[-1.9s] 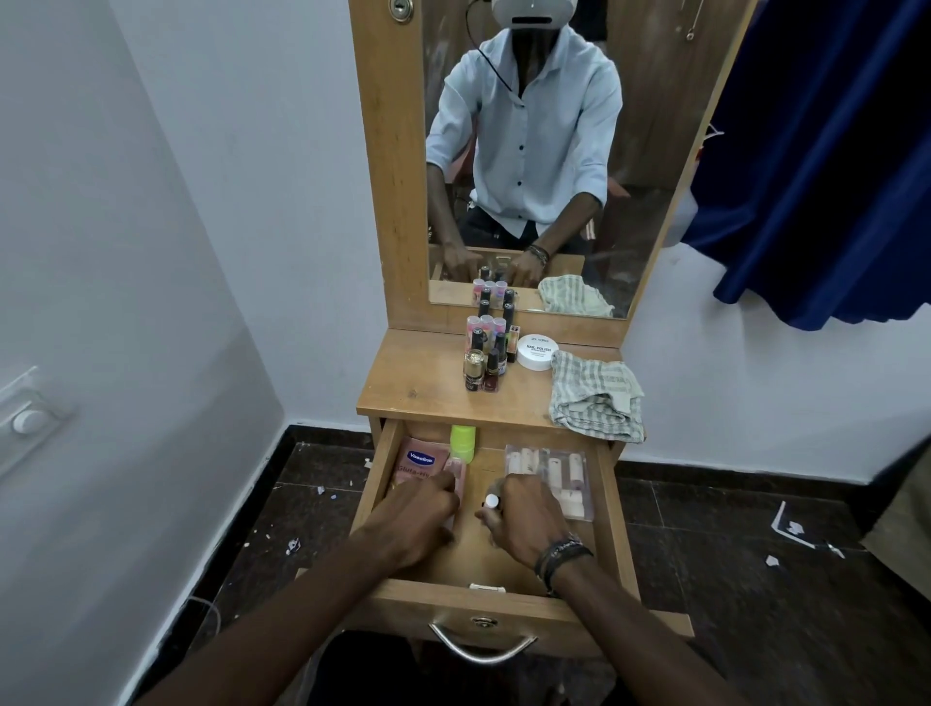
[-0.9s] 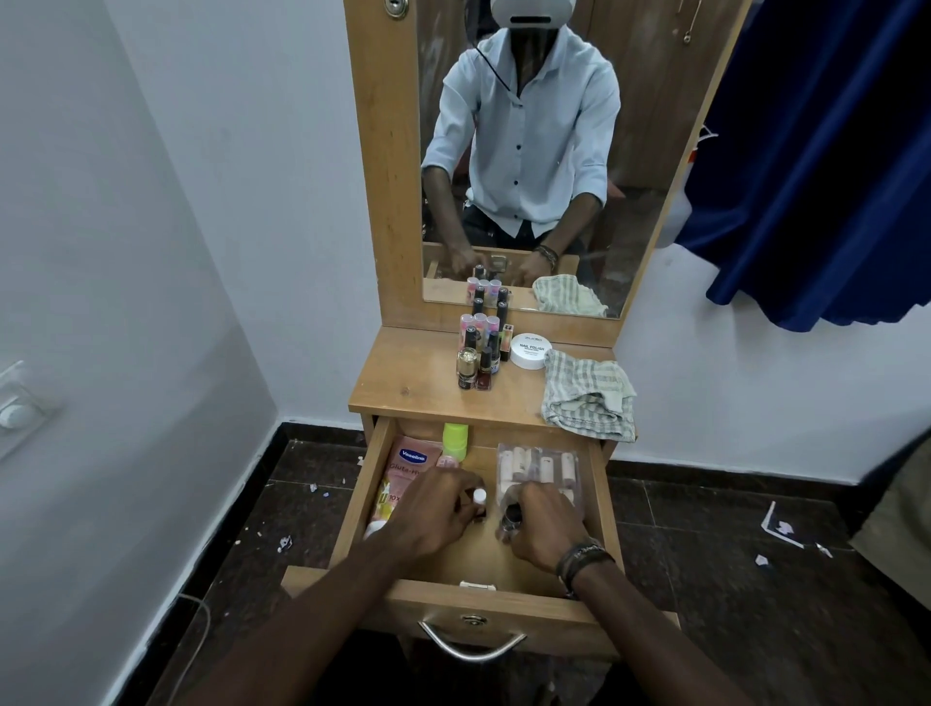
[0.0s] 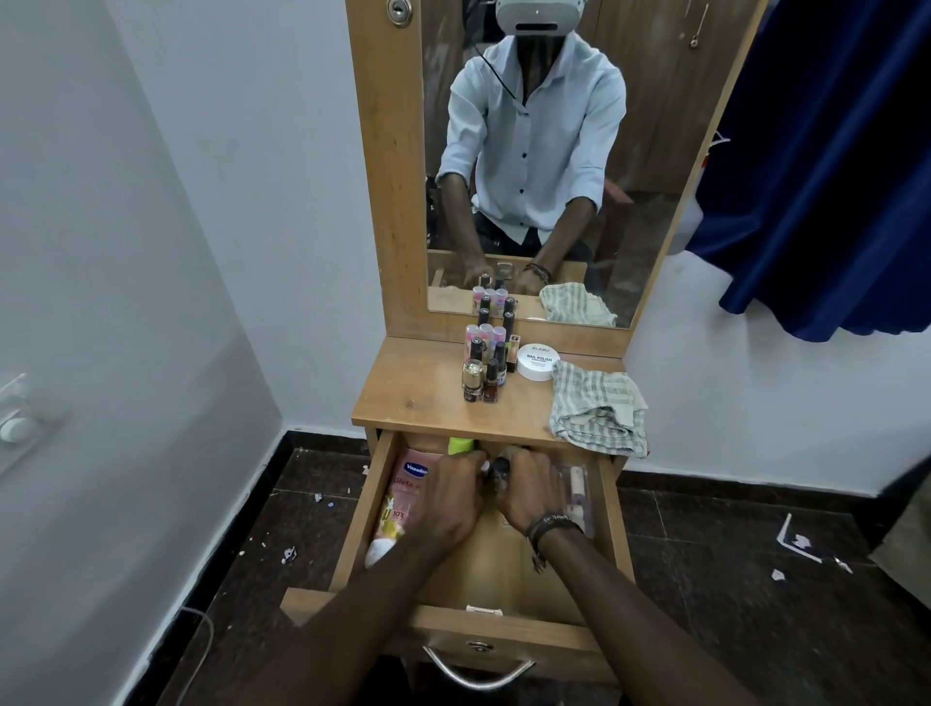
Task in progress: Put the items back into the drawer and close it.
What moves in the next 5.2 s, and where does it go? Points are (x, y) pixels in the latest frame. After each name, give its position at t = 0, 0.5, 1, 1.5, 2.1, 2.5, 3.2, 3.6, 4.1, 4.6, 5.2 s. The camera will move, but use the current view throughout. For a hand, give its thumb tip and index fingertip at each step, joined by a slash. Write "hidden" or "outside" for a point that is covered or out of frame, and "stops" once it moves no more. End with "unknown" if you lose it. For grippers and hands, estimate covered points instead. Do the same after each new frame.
white-capped nail polish bottle: (483, 469) (482, 462) (481, 456) stops
gold-capped nail polish bottle: (471, 383) (471, 383) (471, 383) (474, 381) (480, 429) (487, 484) (476, 473) stops
dark red nail polish bottle: (490, 387) (490, 387) (490, 387) (491, 383) (500, 432) (503, 484) (493, 475) stops
round white nail polish remover jar: (537, 361) (537, 361) (537, 361) (537, 361) (537, 361) (537, 361) (537, 361) (537, 361) (531, 358) (550, 334) (485, 529)
left hand: (477, 474)/(491, 464) (481, 462)/(491, 448) (485, 475)/(494, 451) (471, 395)/(466, 373) (479, 440)/(479, 428) (480, 492)/(477, 482) (464, 479)/(461, 482) (462, 457)/(456, 461) (443, 391)/(437, 376) (437, 394)/(437, 378) (456, 522)/(461, 520)
right hand: (504, 478)/(498, 473) (507, 467)/(500, 456) (508, 471)/(517, 468) (494, 400)/(499, 389) (497, 442)/(504, 444) (497, 503)/(508, 507) (492, 492)/(507, 497) (497, 457)/(514, 476) (529, 375)/(545, 349) (539, 351)/(562, 323) (482, 553)/(487, 505)

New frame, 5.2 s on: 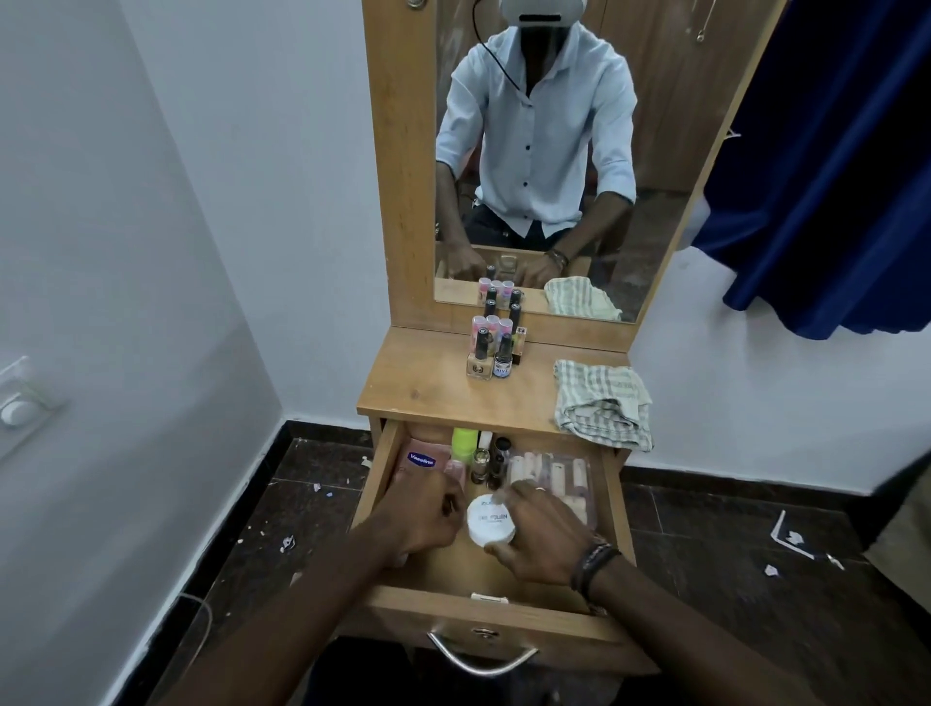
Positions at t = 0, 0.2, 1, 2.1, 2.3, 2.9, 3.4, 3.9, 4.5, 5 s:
beige nail polish bottle with black cap: (480, 360) (480, 360) (480, 360) (479, 361) (483, 379) (459, 522) (460, 540) stops
blue-gray nail polish bottle with black cap: (503, 361) (503, 361) (503, 361) (505, 359) (510, 380) (483, 544) stops
left hand: (460, 512)/(466, 510) (470, 519)/(467, 502) (476, 518)/(476, 496) (480, 370)/(468, 360) (486, 391)/(473, 380) (452, 530)/(453, 530) (450, 549)/(459, 528) (431, 517)/(449, 504) (482, 348)/(475, 338) (492, 344)/(490, 344)
right hand: (487, 544)/(491, 496) (481, 542)/(490, 497) (473, 537)/(491, 495) (499, 370)/(514, 373) (498, 392)/(513, 395) (485, 560)/(501, 557) (485, 563)/(488, 547) (513, 551)/(514, 512) (504, 326)/(500, 310) (495, 339)/(498, 332)

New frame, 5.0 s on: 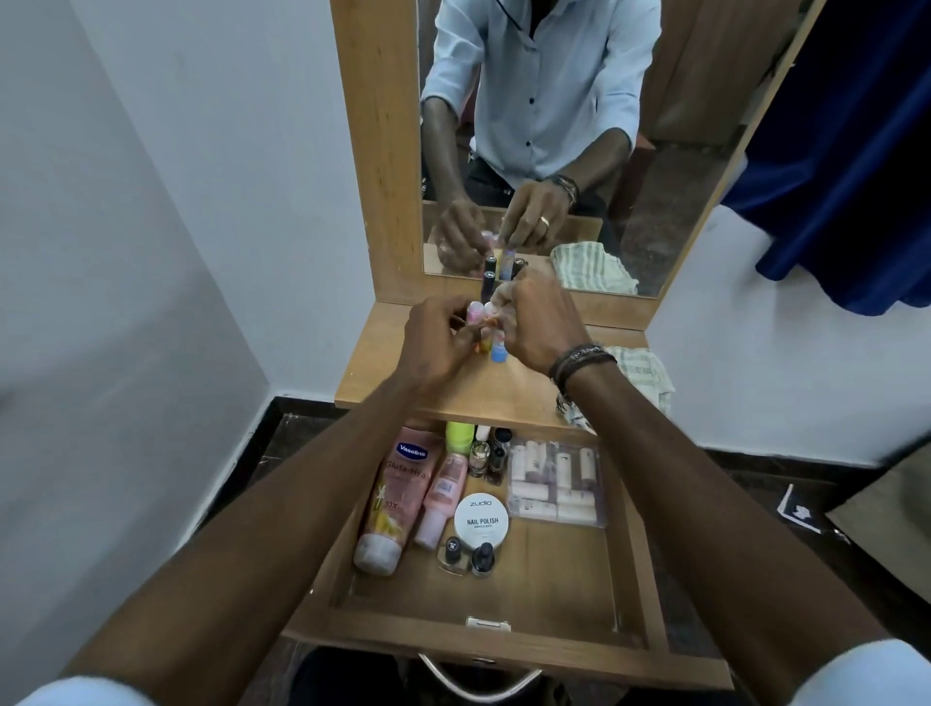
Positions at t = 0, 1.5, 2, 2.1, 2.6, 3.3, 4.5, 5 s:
bunch of colorful lip balm tubes: (487, 329) (547, 519) stops
orange nail polish bottle with black cap: hidden (489, 310) (489, 310) (489, 310) (489, 310) (486, 304) (539, 541) (539, 539)
green nail polish bottle with black cap: hidden (514, 313) (514, 313) (514, 313) (514, 313) (513, 310) (566, 562) (553, 558)
slim beige cosmetic tube with black end: (521, 324) (521, 324) (521, 324) (521, 324) (521, 324) hidden (596, 579) (598, 569)
left hand: (490, 326)/(488, 325) (521, 511)/(526, 517) (526, 526)/(527, 510) (529, 532)/(526, 506) (482, 333)/(469, 314) (486, 320)/(491, 299) (532, 553)/(538, 540) (513, 536)/(514, 523)
right hand: (494, 320)/(497, 311) (561, 515)/(551, 508) (576, 528)/(563, 510) (575, 538)/(565, 512) (541, 334)/(556, 332) (509, 324)/(513, 315) (579, 571)/(584, 573) (577, 564)/(581, 567)

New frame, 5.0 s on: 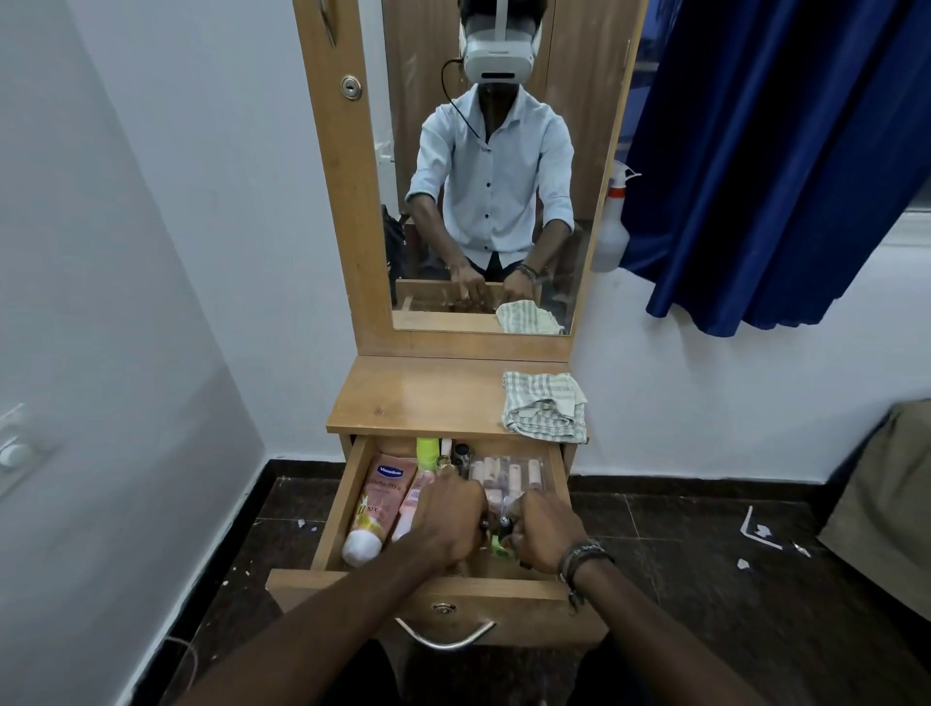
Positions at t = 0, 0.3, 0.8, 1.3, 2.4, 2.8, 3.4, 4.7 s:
orange nail polish bottle with black cap: (490, 525) (488, 527) (475, 529) (472, 532) (472, 532) (472, 532) (472, 532) hidden
slim beige cosmetic tube with black end: (532, 536) (534, 534) (537, 530) (533, 512) (526, 518) (526, 518) (526, 518) hidden
wooden drawer with metal handle: (449, 536) (449, 536) (449, 536) (449, 536) (449, 536) (449, 536) (448, 533) (455, 463)
left hand: (466, 517)/(468, 509) (469, 521)/(473, 511) (472, 523)/(478, 505) (464, 516)/(468, 488) (409, 575)/(405, 570) unknown
right hand: (517, 535)/(517, 534) (519, 537)/(511, 538) (537, 528)/(536, 513) (538, 513)/(535, 494) (542, 518)/(536, 539) (458, 669)/(452, 694) (459, 634)/(454, 643) (468, 491)/(470, 492)

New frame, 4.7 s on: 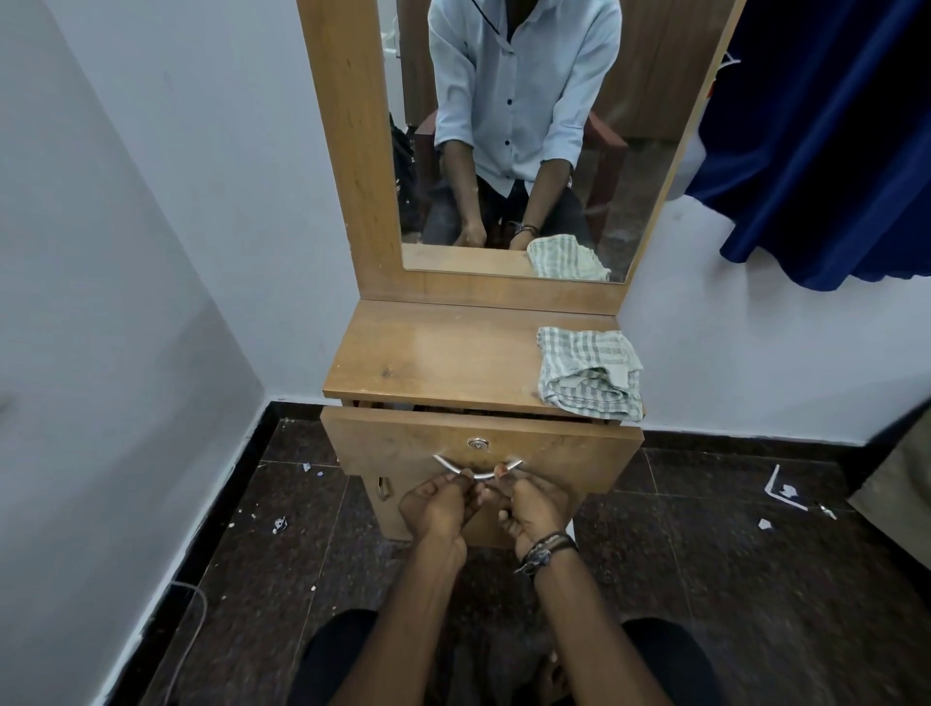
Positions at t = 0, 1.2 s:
left hand: (470, 476)/(472, 476) (472, 511)/(483, 528)
right hand: (493, 468)/(496, 471) (556, 389)/(575, 368)

